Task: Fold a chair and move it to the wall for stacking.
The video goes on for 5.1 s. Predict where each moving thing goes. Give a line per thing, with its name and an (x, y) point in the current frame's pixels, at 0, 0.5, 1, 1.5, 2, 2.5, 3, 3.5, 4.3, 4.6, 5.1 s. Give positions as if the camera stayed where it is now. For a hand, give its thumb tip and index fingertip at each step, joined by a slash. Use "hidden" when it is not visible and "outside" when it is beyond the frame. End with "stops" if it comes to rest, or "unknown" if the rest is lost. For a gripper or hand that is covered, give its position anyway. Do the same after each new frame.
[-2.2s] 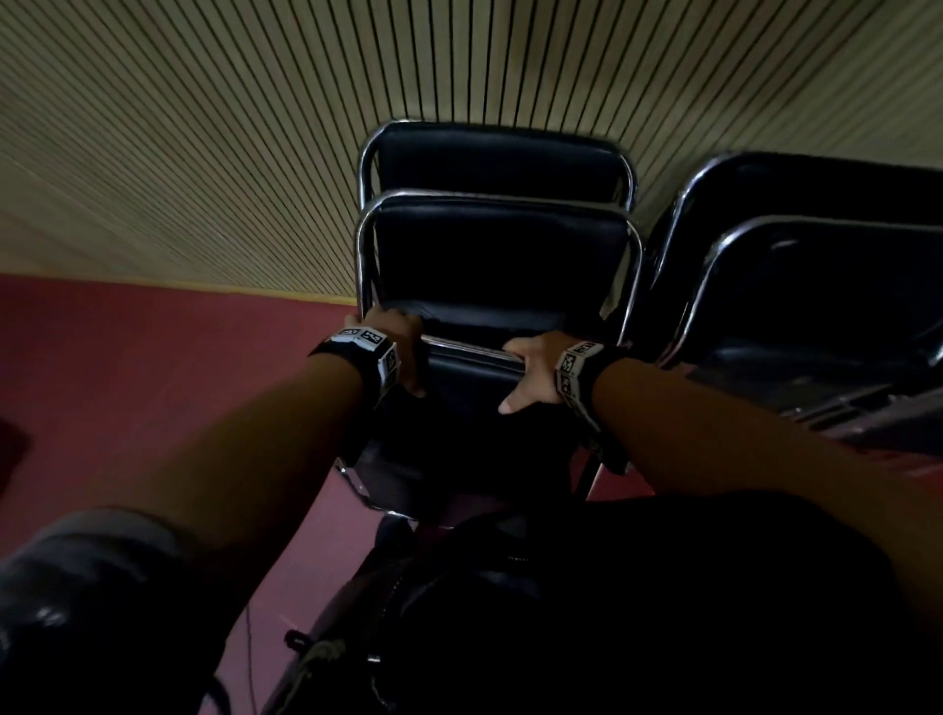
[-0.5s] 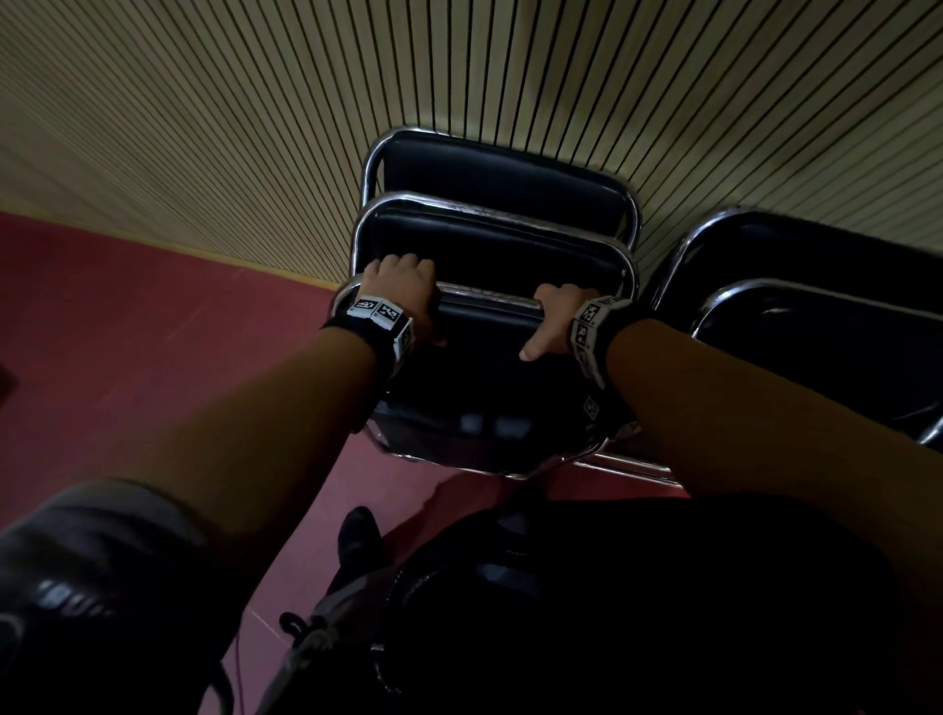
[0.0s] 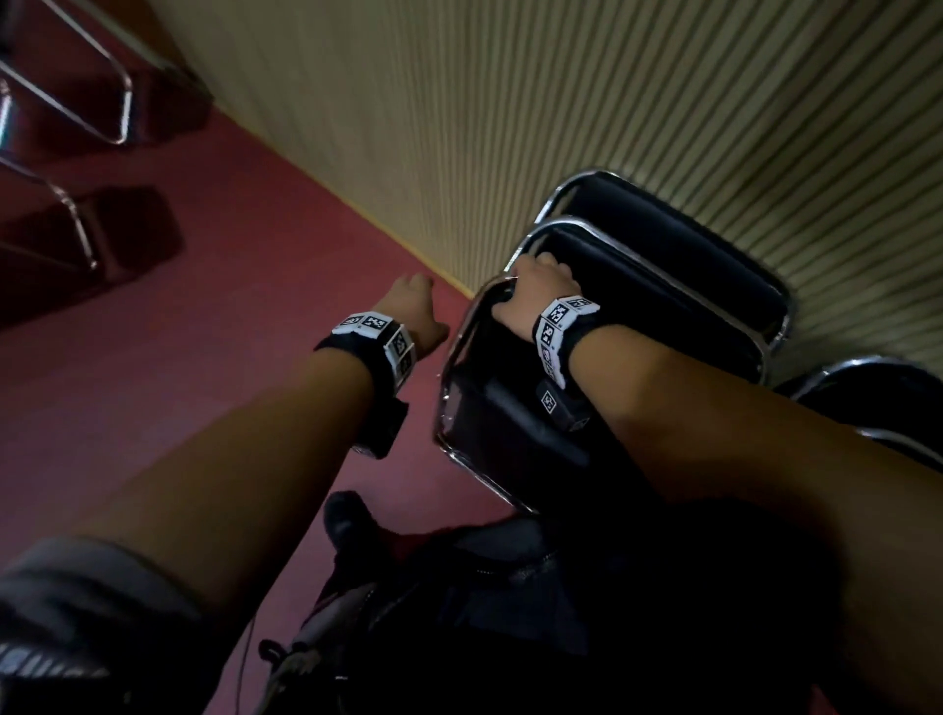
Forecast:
black folding chair with chrome frame: (538, 405) (348, 396) hidden hidden hidden hidden hidden hidden hidden hidden hidden
left hand: (444, 323)/(423, 280) (174, 303)/(175, 285) outside outside outside outside outside unknown
right hand: (494, 309)/(517, 279) (190, 281)/(219, 284) outside outside outside outside outside outside outside outside outside

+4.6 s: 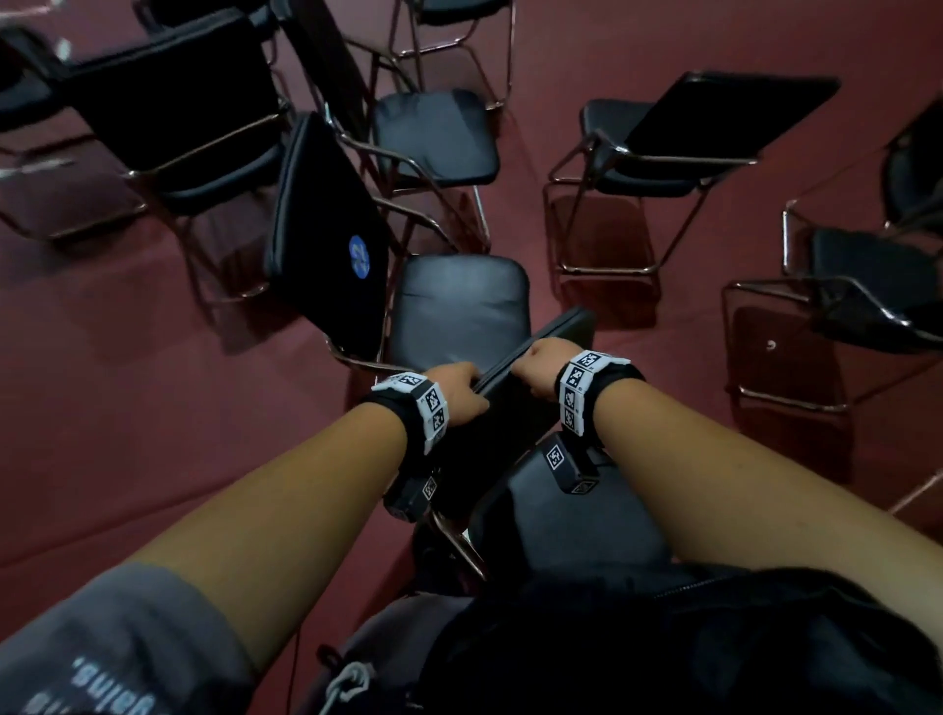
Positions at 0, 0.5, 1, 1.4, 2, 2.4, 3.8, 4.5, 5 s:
black folding chair with chrome frame: (523, 457) (530, 482) (562, 502) (568, 504) (579, 508) (602, 541) (570, 519) (516, 472) (506, 461)
left hand: (481, 402)/(473, 385) (540, 466)/(537, 434) (570, 483)/(568, 486) (526, 445)/(507, 414) (512, 458)/(502, 448) (595, 540)/(588, 541) (631, 470)/(613, 507) (498, 389)/(487, 386) (470, 369)/(465, 373)
right hand: (518, 366)/(527, 385) (571, 397)/(573, 430) (640, 480)/(686, 492) (652, 491)/(692, 503) (654, 503)/(686, 506) (666, 528)/(691, 529) (656, 456)/(596, 446) (586, 445)/(566, 452) unknown

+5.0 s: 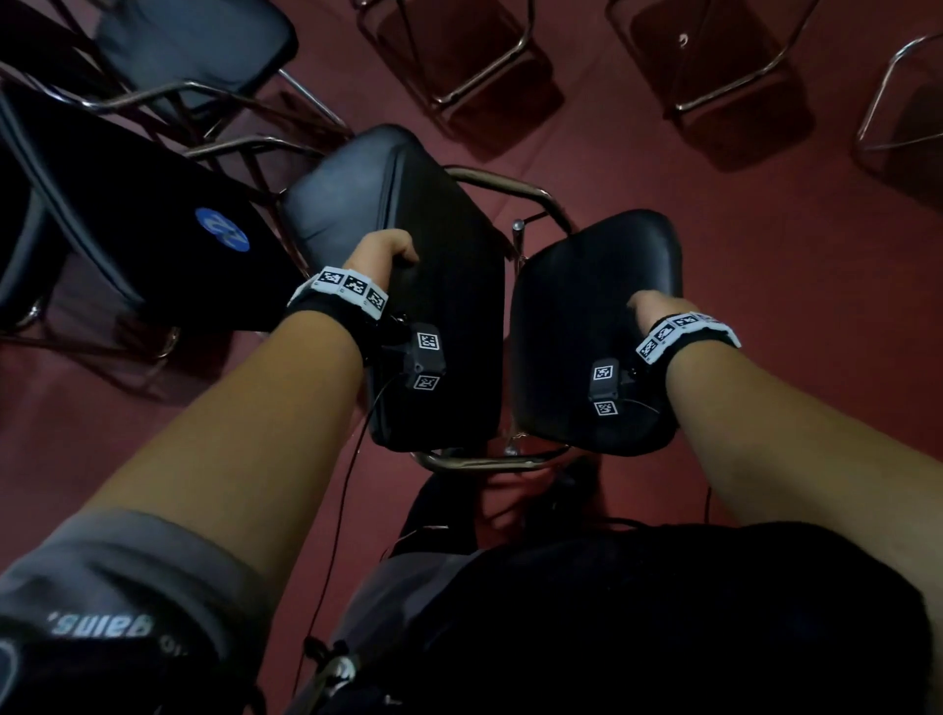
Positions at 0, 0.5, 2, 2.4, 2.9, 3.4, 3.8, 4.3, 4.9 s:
black folding chair with chrome frame: (516, 324) (489, 322) (577, 336) (673, 386) (811, 498) outside outside outside outside
left hand: (423, 256)/(421, 266) (413, 262)/(410, 275) (594, 286)/(568, 255) (723, 349)/(700, 287) (844, 456)/(864, 410) outside outside outside outside

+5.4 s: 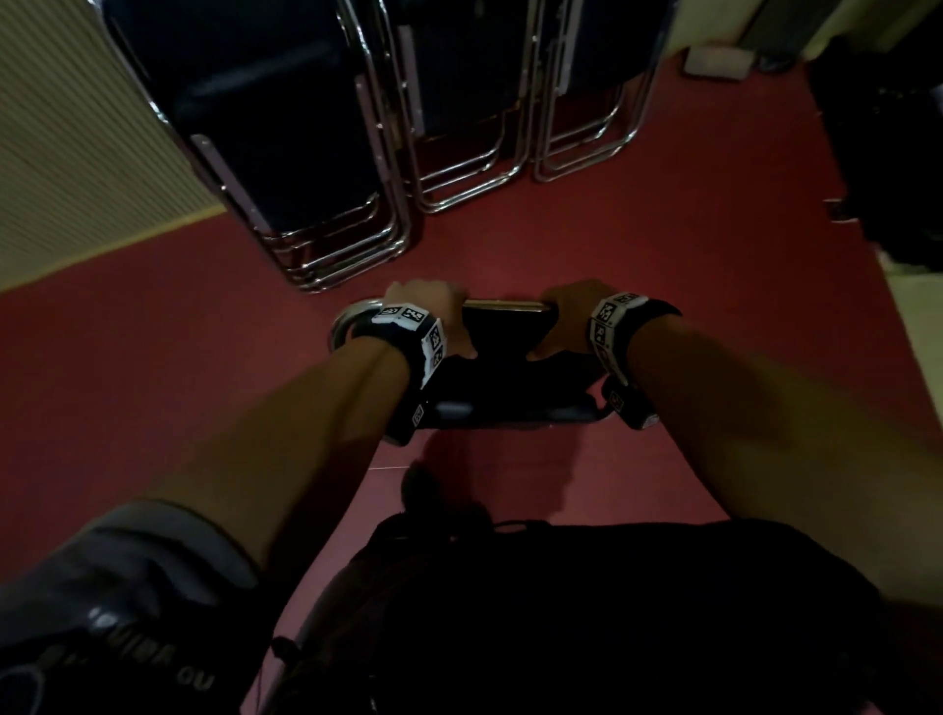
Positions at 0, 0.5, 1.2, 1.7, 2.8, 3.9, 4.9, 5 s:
black folding chair with chrome frame: (494, 376) (437, 293) (405, 232) (490, 80) outside outside outside (440, 144)
left hand: (478, 354)/(459, 319) (414, 271)/(391, 247) (375, 207)/(351, 189) (474, 48)/(445, 51) outside outside outside outside
right hand: (531, 356)/(547, 329) (460, 258)/(470, 230) (406, 177)/(406, 158) (498, 34)/(483, 38) outside outside outside outside

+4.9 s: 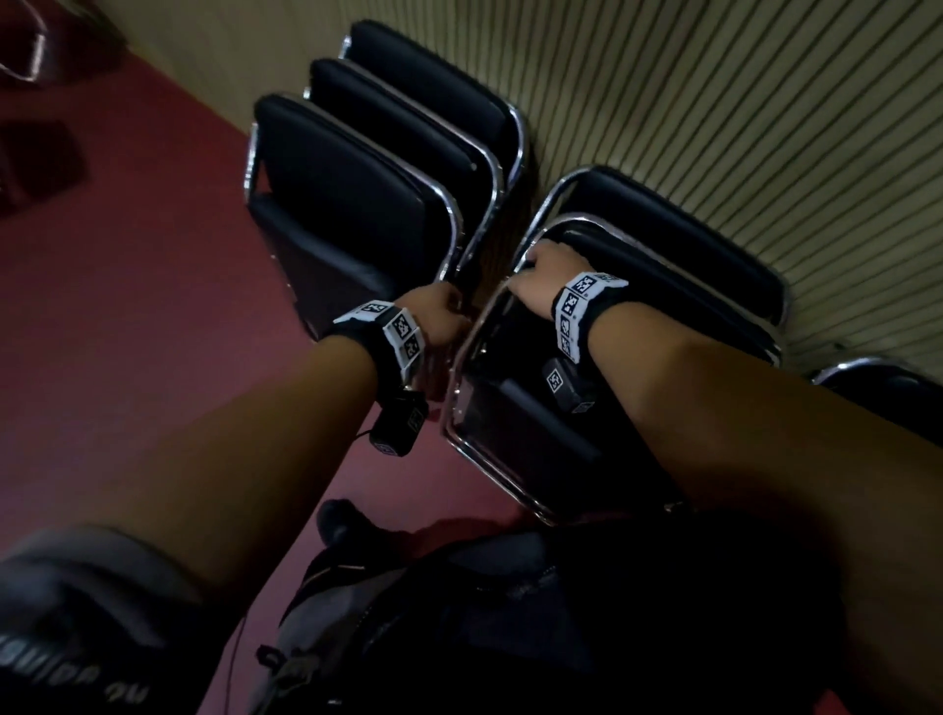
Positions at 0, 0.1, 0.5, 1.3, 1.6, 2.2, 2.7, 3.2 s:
black folding chair with chrome frame: (553, 413) (536, 395) (536, 395) hidden hidden hidden hidden hidden
left hand: (477, 323)/(463, 318) (429, 317)/(426, 313) (147, 292)/(150, 301) outside outside outside outside outside
right hand: (510, 279)/(528, 264) (460, 261)/(473, 267) (156, 239)/(180, 257) outside outside outside outside outside

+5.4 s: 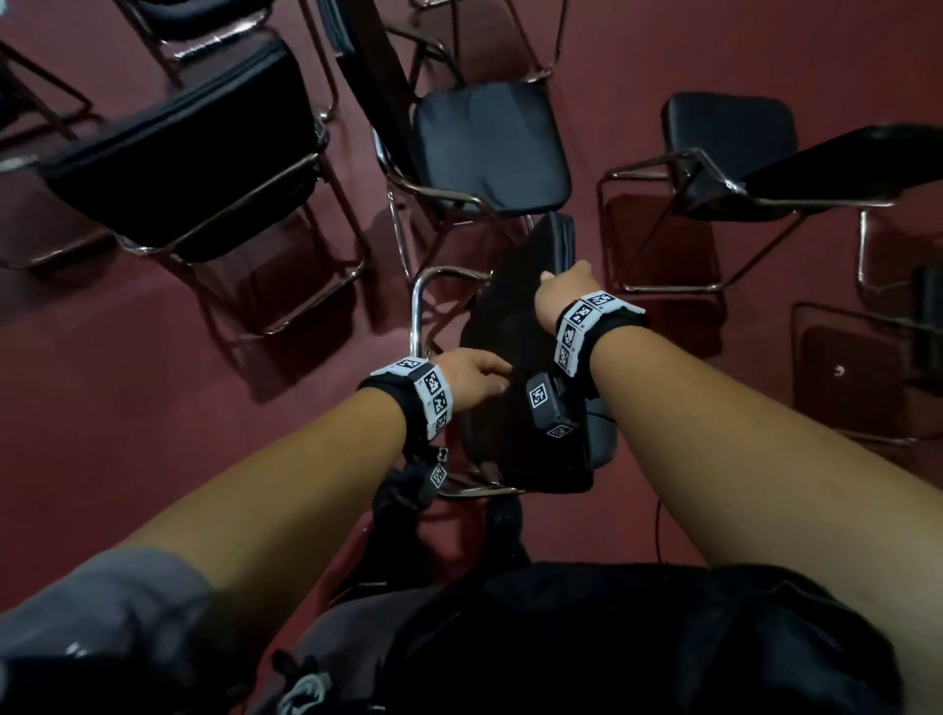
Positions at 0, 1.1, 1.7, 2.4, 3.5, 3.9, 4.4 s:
black folding chair with blue sticker: (519, 376) (529, 370) (578, 378) (538, 383) (420, 393) (425, 393) (396, 375)
left hand: (505, 386)/(511, 372) (464, 381)/(452, 389) (601, 386)/(609, 385) (567, 338)/(533, 367) (351, 376)/(326, 386) (347, 373)/(322, 385) (368, 350)/(318, 336)
right hand: (551, 277)/(571, 279) (560, 285)/(578, 277) (622, 309)/(637, 309) (540, 265)/(536, 307) (501, 354)/(532, 332) (500, 360)/(541, 348) unknown

